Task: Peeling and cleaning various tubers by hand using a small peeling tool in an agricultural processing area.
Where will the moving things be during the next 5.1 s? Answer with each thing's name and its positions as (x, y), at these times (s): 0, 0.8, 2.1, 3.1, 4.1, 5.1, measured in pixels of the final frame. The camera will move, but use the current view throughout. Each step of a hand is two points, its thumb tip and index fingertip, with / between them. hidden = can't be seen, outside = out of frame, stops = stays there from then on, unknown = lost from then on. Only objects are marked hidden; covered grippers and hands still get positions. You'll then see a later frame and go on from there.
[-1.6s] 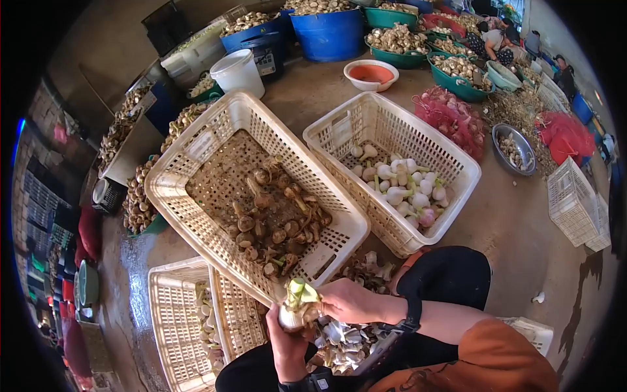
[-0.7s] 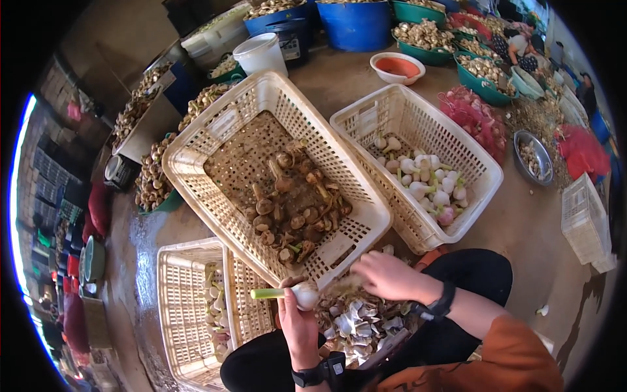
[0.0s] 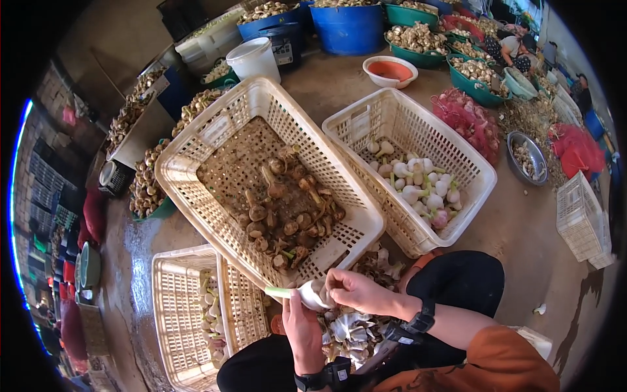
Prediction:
garlic bulb with green stem: (312, 295) (382, 189) hidden hidden hidden hidden
garlic bulb with green stem: hidden hidden (327, 293) (308, 295) (353, 238) hidden
left hand: (288, 294)/(297, 284) (363, 206)/(335, 187) (345, 300)/(310, 290) (287, 301)/(310, 283) (348, 247)/(332, 226) (315, 296)/(280, 273)
right hand: (327, 298)/(329, 296) (342, 303)/(335, 296) (330, 290)/(332, 282) (329, 298)/(321, 287) (344, 323)/(342, 315) (309, 269)/(302, 264)

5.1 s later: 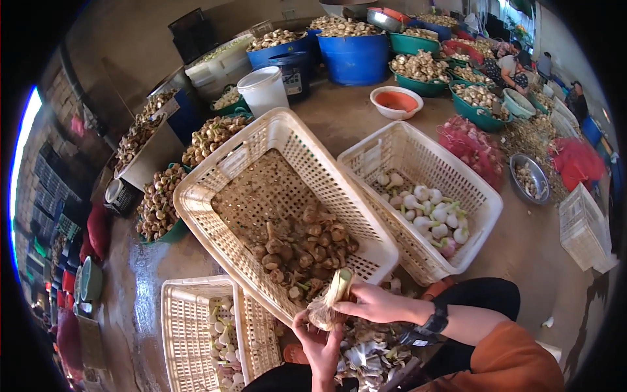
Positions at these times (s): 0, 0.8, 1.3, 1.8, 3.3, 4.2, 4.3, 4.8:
garlic bulb with green stem: (327, 309) (326, 329) (337, 323) (345, 311) (416, 203) (426, 178) stops
garlic bulb with pale stem: hidden hidden hidden hidden hidden (324, 310) (337, 318) (352, 329)
left hand: (340, 327)/(305, 307) (369, 345)/(327, 326) (316, 337)/(336, 314) (341, 331)/(328, 315) (376, 258)/(365, 241) (350, 326)/(311, 305) (363, 328)/(323, 309) (358, 347)/(331, 315)
right hand: (337, 303)/(328, 298) (366, 321)/(361, 320) (367, 323)/(359, 313) (367, 328)/(360, 316) (333, 313)/(330, 310) (330, 304)/(321, 294) (341, 309)/(336, 307) (368, 319)/(357, 315)

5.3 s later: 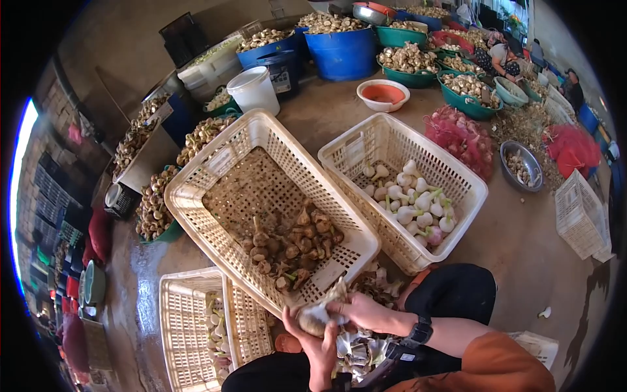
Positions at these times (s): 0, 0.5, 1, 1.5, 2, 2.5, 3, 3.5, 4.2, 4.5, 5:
garlic bulb with pale stem: (317, 316) (312, 312) (316, 319) (301, 325) (338, 248) hidden hidden hidden hidden hidden hidden
small garlic bulb with stem: hidden hidden hidden hidden hidden (323, 226) (307, 293) (333, 306) (318, 308) (312, 324) (311, 318)
left hand: (330, 321)/(284, 307) (309, 313)/(306, 305) (300, 313)/(314, 303) (288, 321)/(293, 311) (327, 262)/(313, 244) (304, 313)/(304, 304) (314, 302)/(295, 286) (342, 321)/(320, 305) (319, 318)/(307, 299) (295, 318)/(310, 300) (301, 318)/(309, 310)
right hand: (329, 307)/(325, 312) (325, 307)/(317, 299) (334, 291)/(330, 302) (370, 306)/(372, 310) (355, 339)/(348, 335) (326, 230)/(331, 218) (313, 280)/(317, 274) (333, 299)/(326, 299) (332, 297)/(323, 297) (327, 310)/(320, 305) (331, 298)/(322, 302)

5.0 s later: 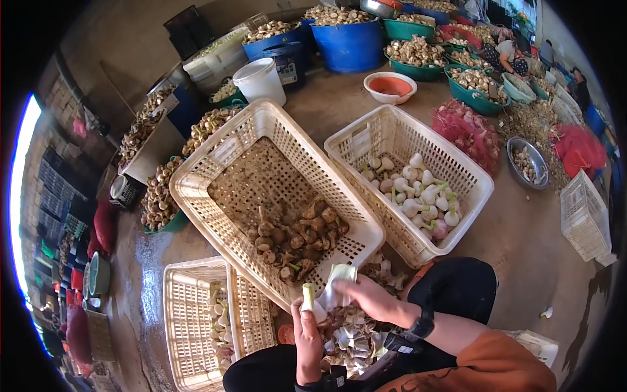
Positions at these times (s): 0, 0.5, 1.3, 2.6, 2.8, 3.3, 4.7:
garlic bulb with thin stem: hidden hidden hidden (302, 233) (283, 274) (317, 298) (315, 307)
left hand: (303, 309)/(311, 301) (321, 322)/(307, 305) (292, 310)/(284, 299) (252, 305)/(243, 295) (286, 298)/(258, 278) (332, 310)/(305, 293) (296, 318)/(302, 289)
right hand: (333, 289)/(324, 293) (337, 285)/(331, 292) (322, 314)/(325, 304) (304, 236)/(301, 229) (284, 260)/(282, 257) (321, 295)/(316, 290) (319, 301)/(310, 294)

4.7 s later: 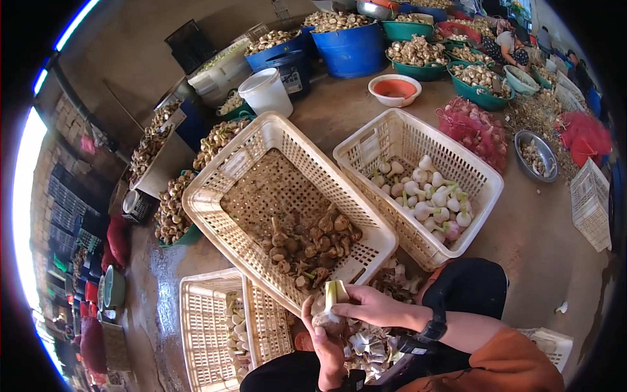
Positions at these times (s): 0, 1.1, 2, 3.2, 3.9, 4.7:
garlic bulb with thin stem: (329, 316) (326, 312) (256, 321) (293, 337) hidden hidden
garlic bulb with green stem: hidden hidden hidden hidden (312, 260) (327, 317)
left hand: (311, 326)/(317, 298) (305, 316)/(311, 305) (240, 328)/(247, 315) (271, 343)/(270, 333) (300, 324)/(272, 300) (344, 334)/(316, 307)
right hand: (333, 309)/(325, 303) (346, 285)/(336, 291) (322, 288)/(318, 286) (309, 297)/(311, 290) (319, 255)/(323, 250) (337, 304)/(328, 304)

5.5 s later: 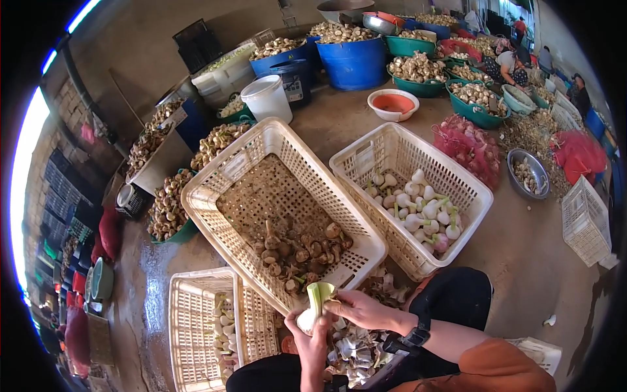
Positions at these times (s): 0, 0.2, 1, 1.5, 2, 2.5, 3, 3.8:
garlic bulb with green stem: (312, 316) (321, 321) (293, 326) (251, 325) hidden hidden hidden hidden
small garlic bulb with stem: hidden hidden hidden hidden (303, 251) (322, 301) (328, 303) (325, 307)
left hand: (302, 316)/(310, 308) (307, 325)/(320, 309) (280, 320)/(288, 307) (239, 325)/(229, 321) (281, 312)/(265, 299) (337, 311)/(312, 297) (341, 310)/(319, 295) (332, 311)/(310, 298)
right hand: (327, 303)/(321, 301) (336, 285)/(325, 292) (309, 324)/(297, 313) (307, 327)/(305, 321) (307, 257)/(316, 254) (328, 302)/(326, 297) (336, 300)/(333, 297) (333, 304)/(327, 301)

